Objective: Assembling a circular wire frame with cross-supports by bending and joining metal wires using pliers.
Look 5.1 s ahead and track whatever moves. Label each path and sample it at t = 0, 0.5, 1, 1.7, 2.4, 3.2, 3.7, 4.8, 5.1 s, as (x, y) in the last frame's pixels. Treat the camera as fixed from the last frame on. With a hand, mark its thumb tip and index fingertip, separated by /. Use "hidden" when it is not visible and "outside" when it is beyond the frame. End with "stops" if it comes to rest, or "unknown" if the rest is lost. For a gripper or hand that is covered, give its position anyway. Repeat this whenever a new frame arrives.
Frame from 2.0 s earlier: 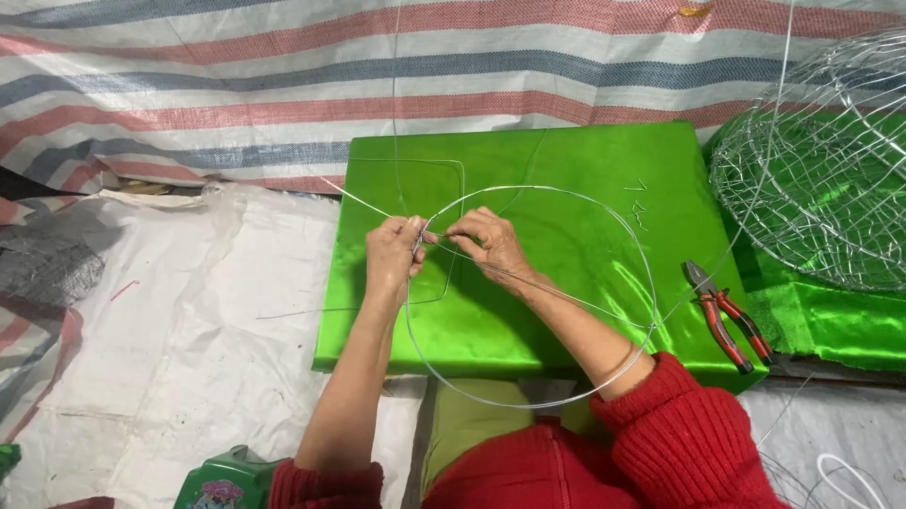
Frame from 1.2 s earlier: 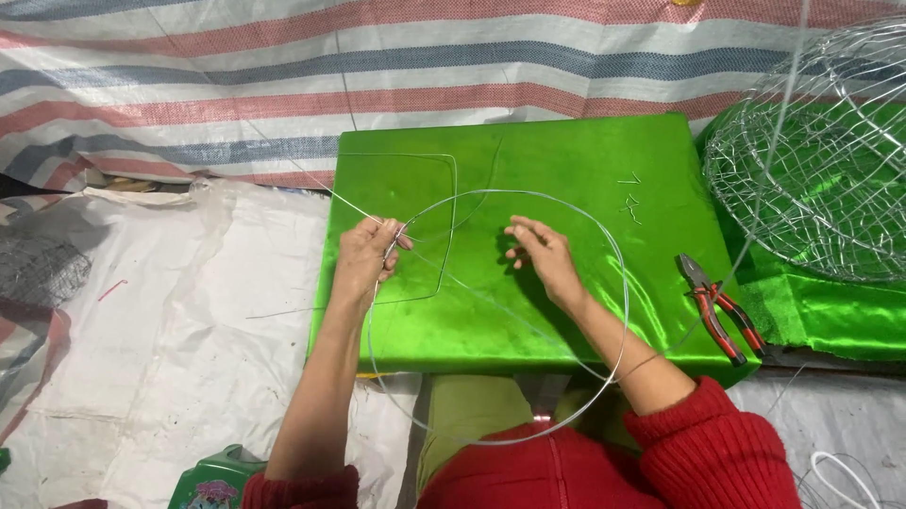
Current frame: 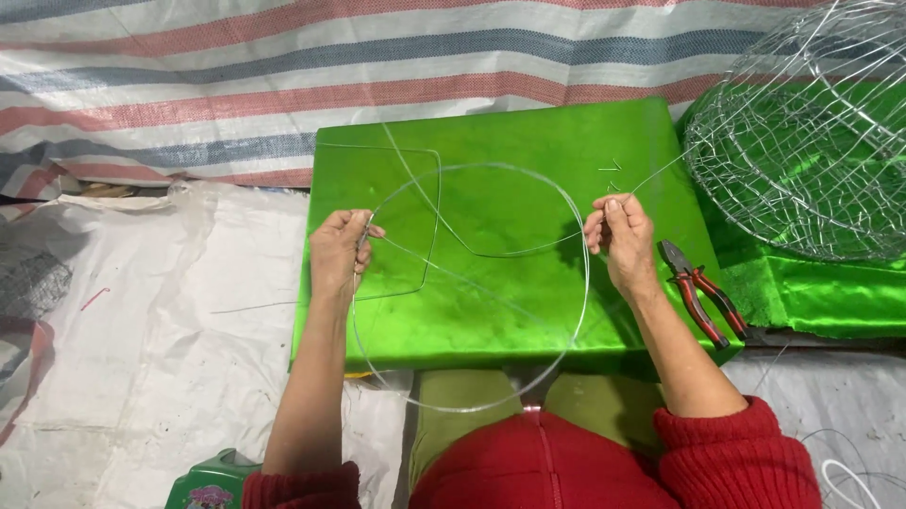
circular wire ring with attached cross wire: (471, 287) (522, 222) (572, 259) (561, 250) (567, 256) (591, 233) (581, 257) (563, 245) (564, 249)
long thin metal wire: (545, 246) (576, 252) (581, 247) (593, 246) (598, 250) (601, 246) (585, 245) (570, 255) (568, 250)
left hand: (362, 215)/(366, 212) (409, 202)/(414, 202) (458, 243)/(460, 244) (451, 290)/(449, 286) (448, 311)/(463, 293) (496, 264)/(483, 206) (486, 231)/(481, 233) (469, 213)/(469, 210) (469, 209)/(472, 205)
right hand: (614, 199)/(600, 202) (616, 231)/(601, 231) (615, 241)/(602, 236) (620, 244)/(609, 236) (622, 246)/(611, 237) (628, 247)/(617, 238) (625, 248)/(615, 239) (656, 275)/(638, 271) (651, 326)/(650, 349)

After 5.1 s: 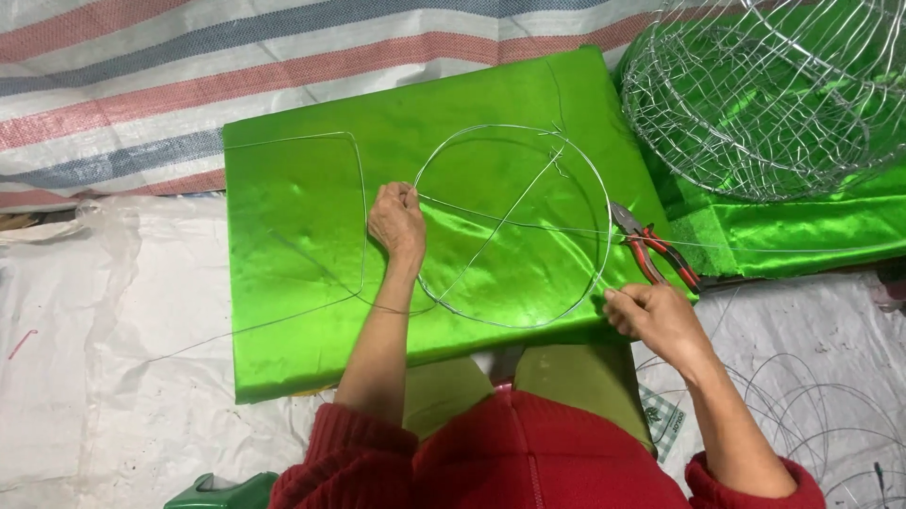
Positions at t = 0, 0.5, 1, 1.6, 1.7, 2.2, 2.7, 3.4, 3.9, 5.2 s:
circular wire ring with attached cross wire: (512, 225) (510, 228) (502, 228) (497, 217) (496, 217) (496, 227) (494, 233) (489, 234) (483, 234) (498, 145)
long thin metal wire: (517, 225) (511, 229) (504, 236) (497, 236) (496, 234) (498, 227) (495, 228) (491, 231) (488, 227) (498, 143)
left hand: (408, 196)/(410, 191) (408, 194)/(411, 188) (401, 195)/(404, 189) (399, 199)/(401, 191) (398, 200)/(400, 194) (402, 200)/(401, 191) (397, 194)/(397, 188) (394, 197)/(396, 194) (388, 197)/(389, 193) (357, 139)/(355, 133)
right hand: (605, 296)/(606, 319) (527, 234)/(529, 228) (521, 241)/(529, 250) (518, 244)/(518, 251) (518, 242)/(515, 247) (522, 236)/(515, 242) (523, 237)/(513, 240) (526, 375)/(520, 376) (629, 301)/(626, 283) (698, 198)/(733, 176)

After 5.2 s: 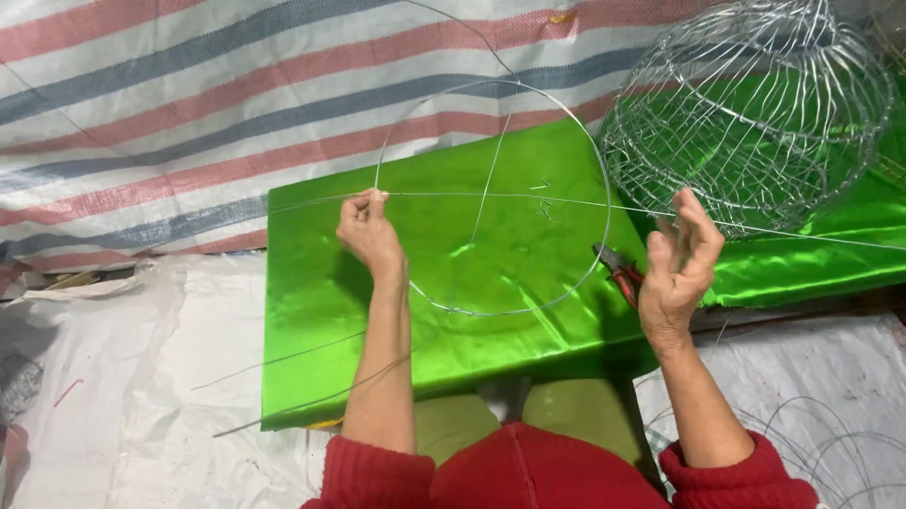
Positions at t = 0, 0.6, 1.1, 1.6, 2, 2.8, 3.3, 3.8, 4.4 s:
circular wire ring with attached cross wire: (493, 198) (504, 205) (497, 225) (493, 232) (496, 238) stops
long thin metal wire: (493, 197) (504, 214) (497, 230) (492, 243) stops
left hand: (375, 197)/(373, 193) (389, 207)/(383, 204) (392, 218)/(389, 214) (386, 221)/(384, 217) (392, 224)/(389, 220) (388, 230)/(388, 227) stops
right hand: (655, 232)/(681, 212) (630, 242)/(626, 231) (601, 262)/(605, 258) (597, 267)/(604, 270) (596, 270)/(605, 273) (594, 266)/(601, 268) stops

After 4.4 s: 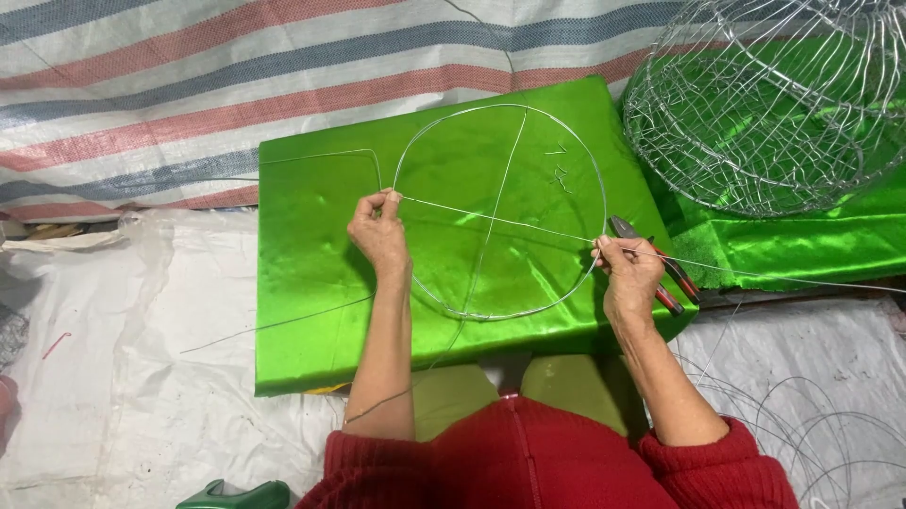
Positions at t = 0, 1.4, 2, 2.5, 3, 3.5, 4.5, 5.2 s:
circular wire ring with attached cross wire: (500, 211) (494, 216) (495, 236) (495, 235) (497, 234) (497, 235) (492, 238) (490, 237)
long thin metal wire: (498, 219) (494, 217) (495, 238) (495, 238) (497, 236) (500, 235) (507, 239) (491, 238)
left hand: (391, 197)/(390, 195) (388, 201)/(385, 197) (396, 234)/(396, 230) (398, 236)/(398, 233) (404, 234)/(410, 234) (494, 256)/(446, 209) (490, 262)/(506, 237) (459, 249)/(467, 218)
right hand: (604, 235)/(610, 239) (597, 234)/(600, 234) (591, 238)/(596, 239) (592, 237)/(596, 239) (592, 236)/(596, 239) (594, 236)/(598, 238) (592, 242)/(597, 245) (587, 241)/(592, 245)

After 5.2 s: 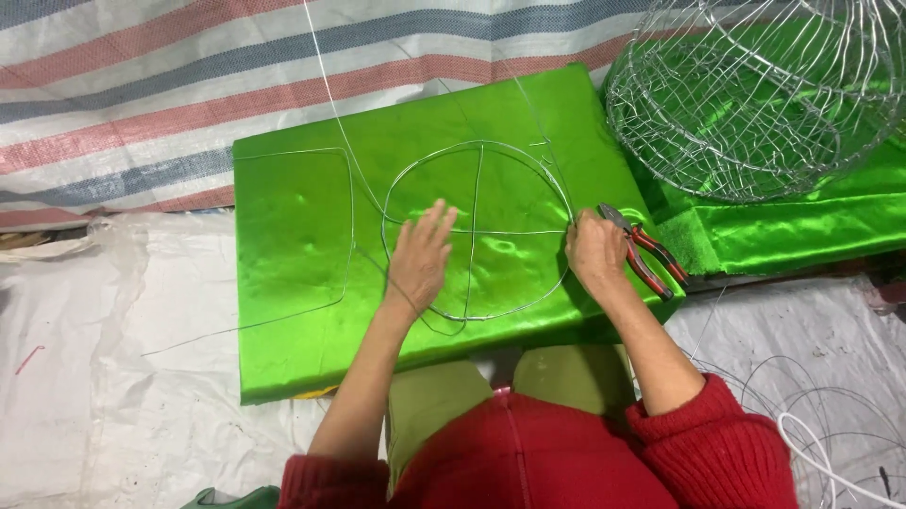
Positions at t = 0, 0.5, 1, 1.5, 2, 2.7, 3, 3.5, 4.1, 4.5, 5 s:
circular wire ring with attached cross wire: (477, 230) (474, 235) (441, 254) (431, 256) (434, 257) (451, 254) (448, 246) (441, 256) (460, 258) (456, 253) (451, 227)
long thin metal wire: (478, 232) (473, 236) (444, 259) (428, 266) (424, 271) (434, 262) (438, 249) (456, 249) (474, 255) (468, 250) (430, 218)
left hand: (447, 244)/(453, 213) (540, 318)/(537, 308) (534, 308)/(528, 302) (510, 316)/(502, 324) (502, 330)/(494, 336) (501, 338)/(488, 350) (506, 338)/(492, 347) (496, 335)/(489, 341) (503, 350)/(494, 350) (485, 342)/(480, 346) (471, 308)/(457, 304)
right hand: (574, 232)/(580, 235) (565, 244)/(569, 244) (535, 285)/(538, 291) (514, 309)/(522, 320) (503, 305)/(496, 318) (488, 318)/(490, 323) (485, 318)/(489, 324) (522, 270)/(513, 248) (482, 249)/(480, 226) (463, 269)/(469, 239) (439, 286)/(441, 268)

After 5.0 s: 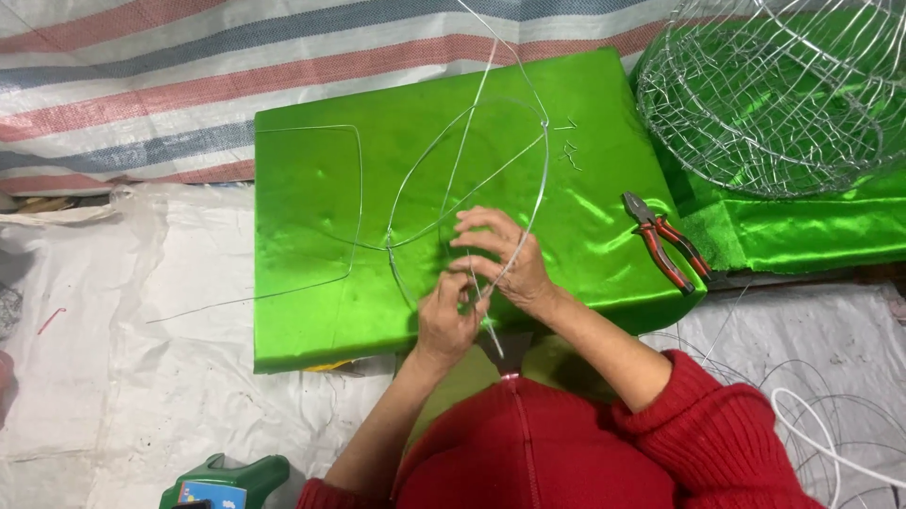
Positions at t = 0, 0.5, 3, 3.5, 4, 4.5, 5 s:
circular wire ring with attached cross wire: (469, 209) (476, 219) (503, 204) (503, 204) (503, 204) (503, 204) (490, 197)
long thin metal wire: (449, 198) (440, 218) (442, 147) (442, 147) (442, 147) (442, 147) (443, 190)
left hand: (485, 291)/(471, 287) (590, 367)/(593, 359) unknown
right hand: (454, 266)/(457, 248) (474, 236)/(452, 205) (290, 270)/(237, 139) unknown

